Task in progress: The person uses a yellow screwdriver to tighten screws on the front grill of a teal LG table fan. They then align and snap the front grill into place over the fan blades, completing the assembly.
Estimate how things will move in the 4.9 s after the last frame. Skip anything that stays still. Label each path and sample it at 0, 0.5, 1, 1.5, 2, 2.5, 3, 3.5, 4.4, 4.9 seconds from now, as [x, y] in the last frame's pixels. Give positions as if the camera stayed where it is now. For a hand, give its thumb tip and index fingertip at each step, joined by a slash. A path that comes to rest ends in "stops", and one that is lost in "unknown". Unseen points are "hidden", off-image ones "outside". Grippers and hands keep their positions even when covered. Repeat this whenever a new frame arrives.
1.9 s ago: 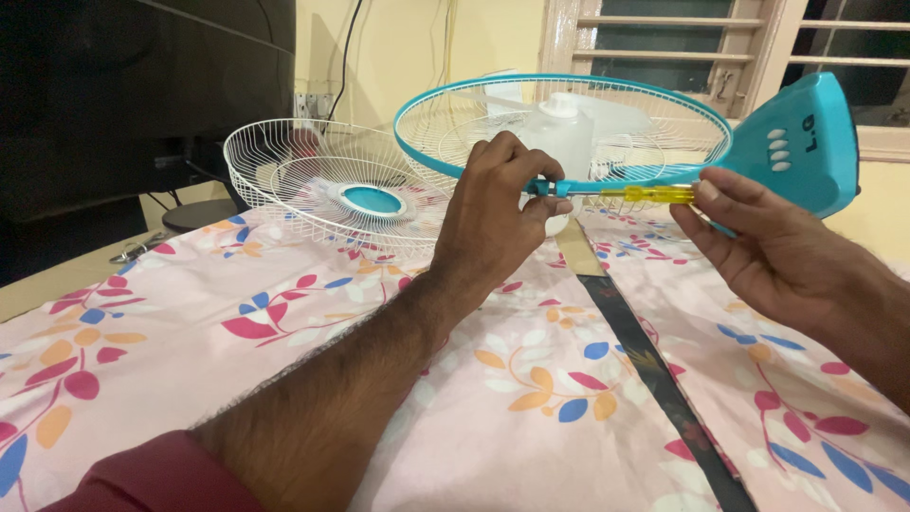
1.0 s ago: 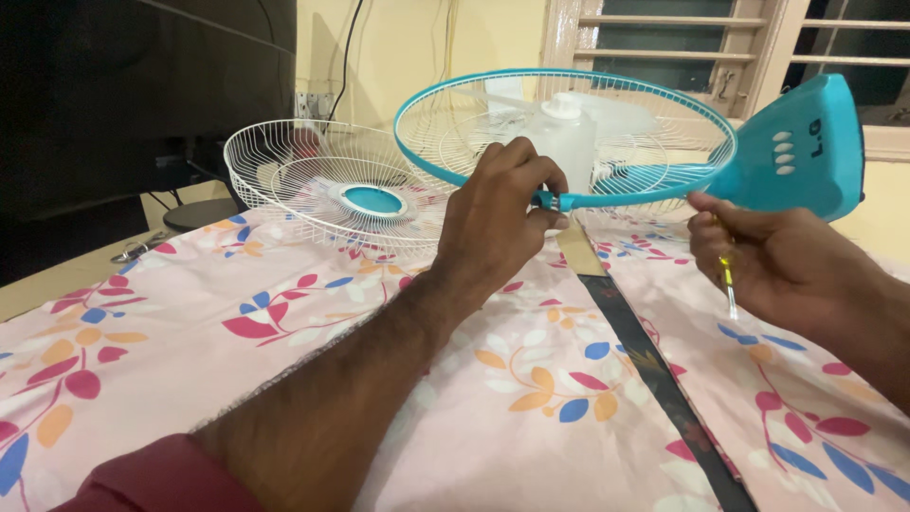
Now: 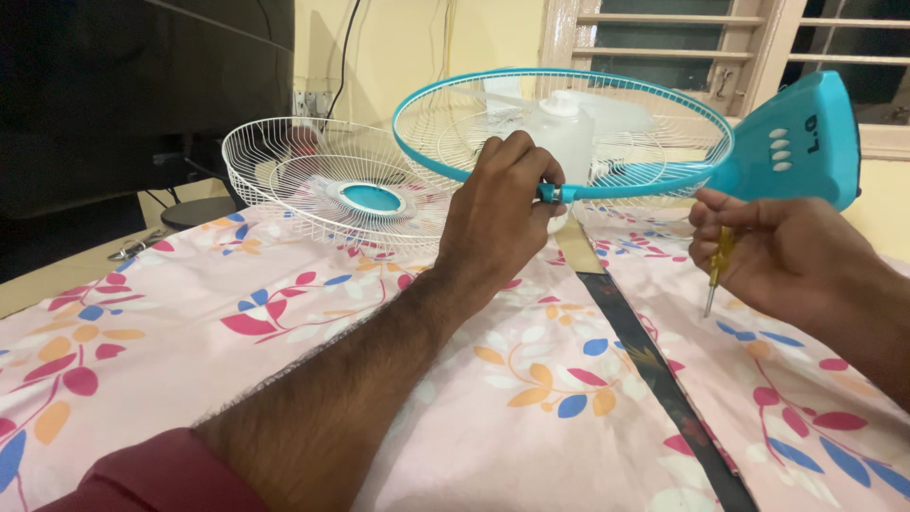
yellow screwdriver: [719, 259] [733, 214] [650, 193] [646, 194] [645, 189] [642, 195] [645, 191] stops
left hand: [558, 207]/[553, 191] [557, 203]/[552, 183] [548, 197]/[552, 176] [542, 194]/[552, 176] [567, 197]/[556, 174] stops
right hand: [718, 212]/[698, 195] [774, 157]/[758, 176] [707, 190]/[692, 181] [699, 195]/[688, 186] [700, 191]/[691, 182] [694, 199]/[686, 190] [702, 163]/[677, 186] [696, 166]/[684, 189] [710, 185]/[689, 179] [703, 175]/[690, 168]

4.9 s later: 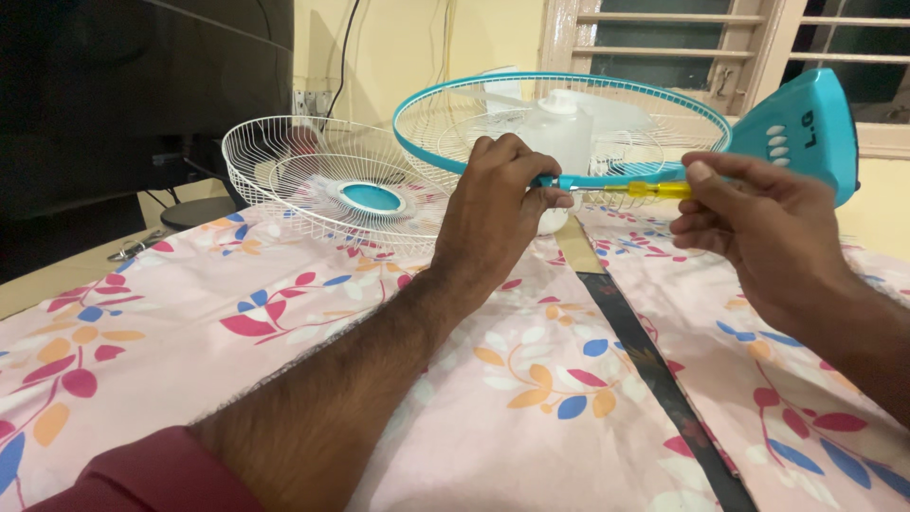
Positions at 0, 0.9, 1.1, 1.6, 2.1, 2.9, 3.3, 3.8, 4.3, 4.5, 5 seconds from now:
right hand: [701, 176]/[688, 168] [709, 166]/[679, 176] [710, 165]/[701, 176] [709, 163]/[685, 203] [734, 148]/[690, 230] [720, 175]/[698, 160] [715, 159]/[695, 208] [723, 154]/[713, 238] [703, 175]/[692, 188] [707, 171]/[697, 178] [712, 161]/[689, 233]

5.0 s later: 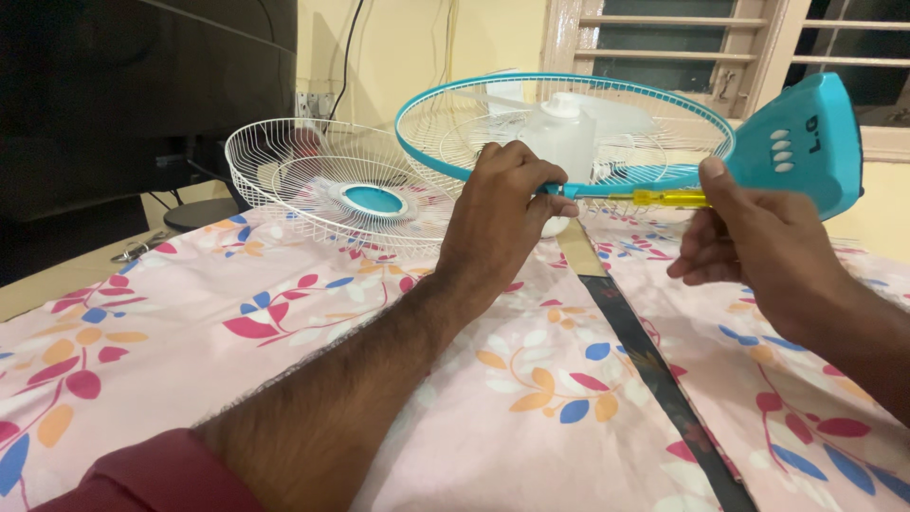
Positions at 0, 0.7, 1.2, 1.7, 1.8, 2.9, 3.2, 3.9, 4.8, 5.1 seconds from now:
yellow screwdriver: [650, 196] [651, 198] [649, 193] [653, 206] [651, 201] [573, 303] [643, 218] [651, 212] [662, 204] [663, 207]
right hand: [716, 165]/[693, 237] [710, 172]/[702, 192] [712, 184]/[694, 206] [697, 194]/[714, 220] [706, 187]/[729, 204] [608, 311]/[599, 300] [656, 232]/[651, 228] [666, 226]/[670, 213] [680, 224]/[685, 196] [685, 226]/[685, 200]

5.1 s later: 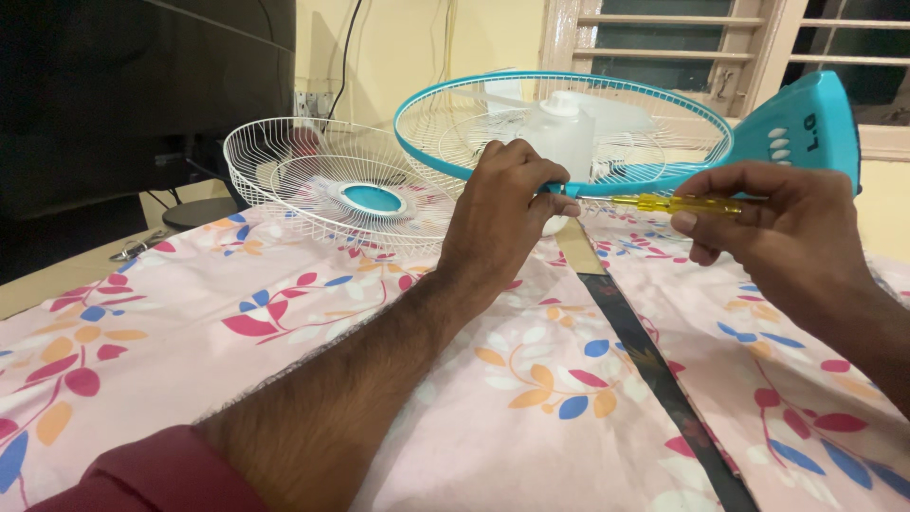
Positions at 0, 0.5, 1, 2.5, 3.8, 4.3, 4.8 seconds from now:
yellow screwdriver: [663, 203] [652, 197] [650, 197] [650, 188] [653, 191] stops
right hand: [684, 223]/[685, 197] [689, 200]/[682, 200] [703, 175]/[694, 202] [714, 166]/[704, 171] [704, 186]/[681, 182] [707, 186]/[687, 184] [714, 177]/[690, 180]

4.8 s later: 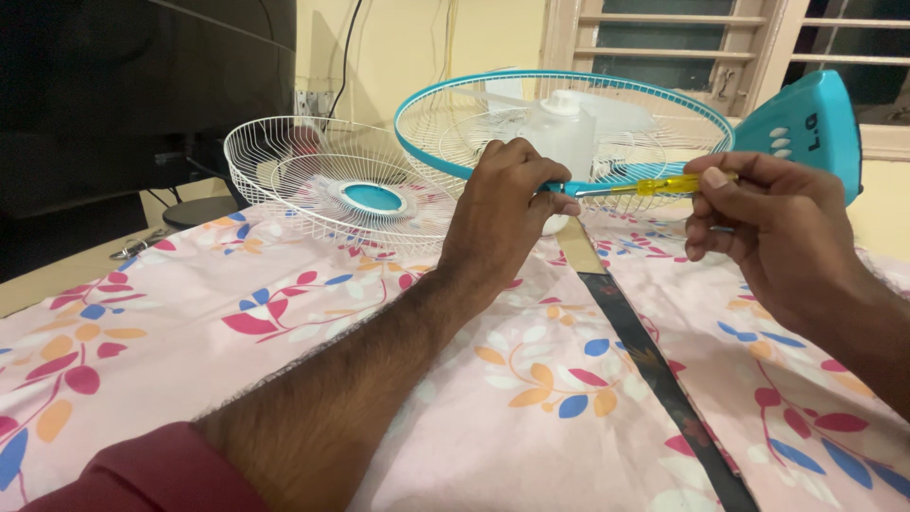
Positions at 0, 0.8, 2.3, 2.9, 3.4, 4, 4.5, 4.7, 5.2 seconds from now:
right hand: [715, 175]/[690, 177] [715, 173]/[689, 175] [712, 172]/[690, 183] [714, 169]/[696, 178] [715, 167]/[692, 175] [714, 169]/[693, 178] [716, 164]/[690, 189] [712, 161]/[688, 216] [716, 167]/[693, 178]

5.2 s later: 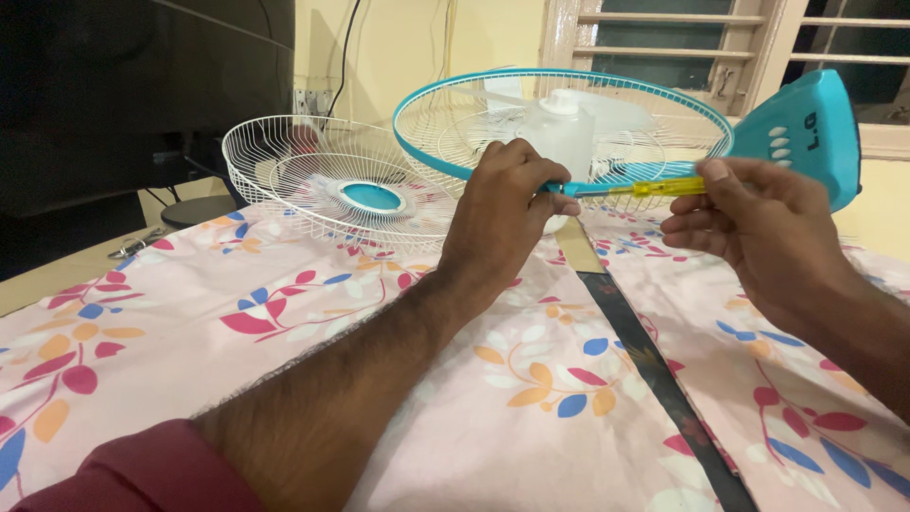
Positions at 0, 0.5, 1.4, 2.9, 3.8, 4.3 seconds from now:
yellow screwdriver: [650, 188] [649, 198] [651, 194] [722, 210] [757, 213] [761, 224]
left hand: [574, 206]/[568, 186] [572, 205]/[566, 185] [574, 205]/[567, 184] [583, 220]/[571, 198] [572, 245]/[562, 223] [571, 244]/[562, 223]
right hand: [715, 167]/[692, 178] [703, 176]/[690, 208] [721, 156]/[686, 230] [762, 201]/[711, 217] [713, 176]/[734, 176] [708, 180]/[734, 179]

